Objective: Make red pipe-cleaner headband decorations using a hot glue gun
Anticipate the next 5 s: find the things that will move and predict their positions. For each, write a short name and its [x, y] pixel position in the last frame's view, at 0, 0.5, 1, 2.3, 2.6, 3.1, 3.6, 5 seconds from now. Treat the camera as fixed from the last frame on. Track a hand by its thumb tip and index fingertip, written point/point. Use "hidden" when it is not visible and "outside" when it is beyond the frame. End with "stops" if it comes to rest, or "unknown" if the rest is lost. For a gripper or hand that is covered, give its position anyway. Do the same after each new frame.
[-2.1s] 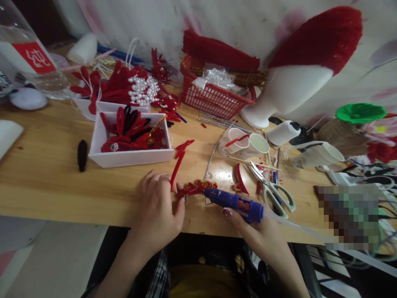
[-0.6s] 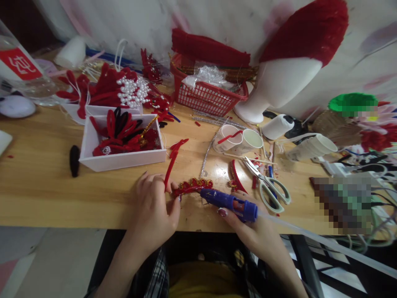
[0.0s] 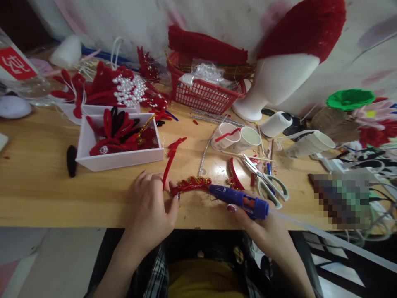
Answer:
blue hot glue gun: [243, 200] [252, 204] [245, 200] [266, 210] [270, 212] [269, 213] [271, 215] [331, 197]
right hand: [230, 203]/[228, 197] [240, 207]/[237, 206] [234, 204]/[230, 201] [253, 213]/[251, 214] [257, 216]/[255, 216] [256, 215]/[257, 221] [256, 215]/[259, 223] [316, 194]/[304, 190]

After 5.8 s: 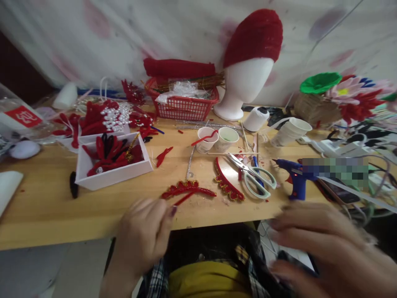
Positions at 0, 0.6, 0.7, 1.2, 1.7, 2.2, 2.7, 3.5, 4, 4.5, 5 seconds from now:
red pipe-cleaner strip: [184, 199] [186, 212] [186, 208] [180, 185] [179, 187] [181, 187] stops
left hand: [169, 208]/[166, 225] [181, 206]/[181, 214] [179, 205]/[177, 211] [168, 198]/[161, 188] [166, 196]/[167, 189] [164, 197]/[169, 194] [163, 197]/[168, 196] stops
right hand: [244, 253]/[241, 231] [195, 214]/[190, 212] [196, 204]/[191, 206] [203, 175]/[198, 179] [201, 176]/[196, 181] [200, 177]/[195, 181] [204, 182]/[198, 181] [205, 180]/[201, 183] [207, 182]/[201, 183] [205, 187]/[200, 188] [205, 189]/[200, 190]

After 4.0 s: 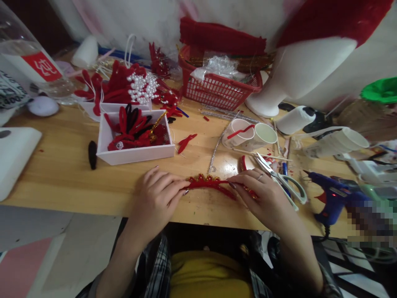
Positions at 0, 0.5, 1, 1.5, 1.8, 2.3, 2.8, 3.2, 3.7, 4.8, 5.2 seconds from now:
right hand: [235, 183]/[227, 183] [233, 188]/[225, 187] [231, 191]/[224, 189] [231, 189]/[222, 189] [237, 195]/[227, 190] [243, 199]/[232, 196] [240, 199]/[230, 196] [242, 201]/[233, 198] [240, 205]/[232, 200] [241, 207]/[236, 200] [248, 207]/[251, 208]

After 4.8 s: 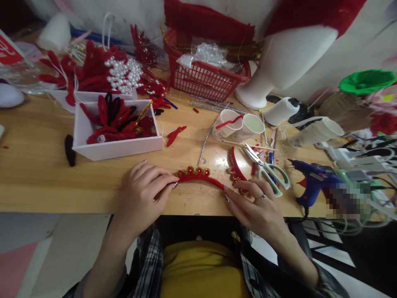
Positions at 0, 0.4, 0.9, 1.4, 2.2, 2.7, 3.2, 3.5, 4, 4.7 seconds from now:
red pipe-cleaner strip: [200, 177] [202, 178] [203, 178] [201, 178] [200, 178] [200, 178] [210, 177] [198, 175] stops
left hand: [171, 181]/[176, 182] [171, 181]/[177, 181] [171, 181]/[177, 181] [172, 181]/[176, 181] [171, 181]/[177, 181] [171, 181]/[176, 180] [196, 183]/[202, 179] [234, 184]/[243, 185] [223, 180]/[227, 182] [215, 175]/[224, 180]
right hand: [230, 195]/[226, 189] [237, 195]/[240, 196] [238, 186]/[233, 186] [218, 185]/[221, 173] [221, 185]/[219, 176] [219, 189]/[218, 181] [242, 185]/[241, 187] [250, 189]/[241, 184] [243, 200]/[237, 184] [272, 210]/[235, 186]

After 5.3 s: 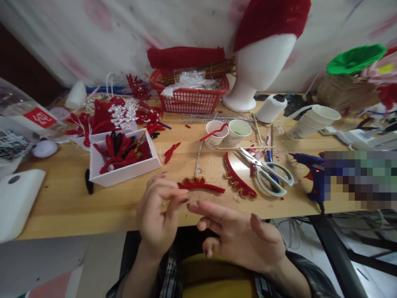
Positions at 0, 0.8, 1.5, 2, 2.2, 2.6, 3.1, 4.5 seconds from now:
long wooden stick: [246, 148] [246, 148] [249, 151] [280, 139] [281, 195] [257, 185] [238, 229] [239, 224]
left hand: [180, 192]/[182, 196] [148, 184]/[156, 179] [167, 186]/[168, 187] [173, 192]/[175, 188] [172, 193]/[175, 189] [172, 194]/[177, 188] [171, 194]/[176, 191] [173, 195]/[176, 194]
right hand: [253, 222]/[203, 206] [255, 171]/[242, 167] [255, 150]/[255, 154] [298, 168]/[287, 156] [289, 189]/[278, 190] [243, 165]/[241, 187] [228, 206]/[220, 216] [210, 193]/[207, 207]

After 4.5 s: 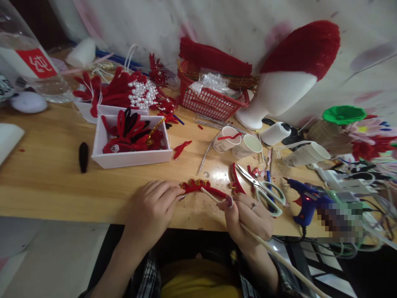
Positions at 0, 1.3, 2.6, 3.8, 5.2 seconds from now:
long wooden stick: [257, 238] [277, 185] [266, 202] [260, 206] [264, 229]
right hand: [226, 200]/[219, 214] [238, 161]/[230, 189] [225, 181]/[227, 192] [226, 192]/[226, 195] [237, 214]/[227, 221]

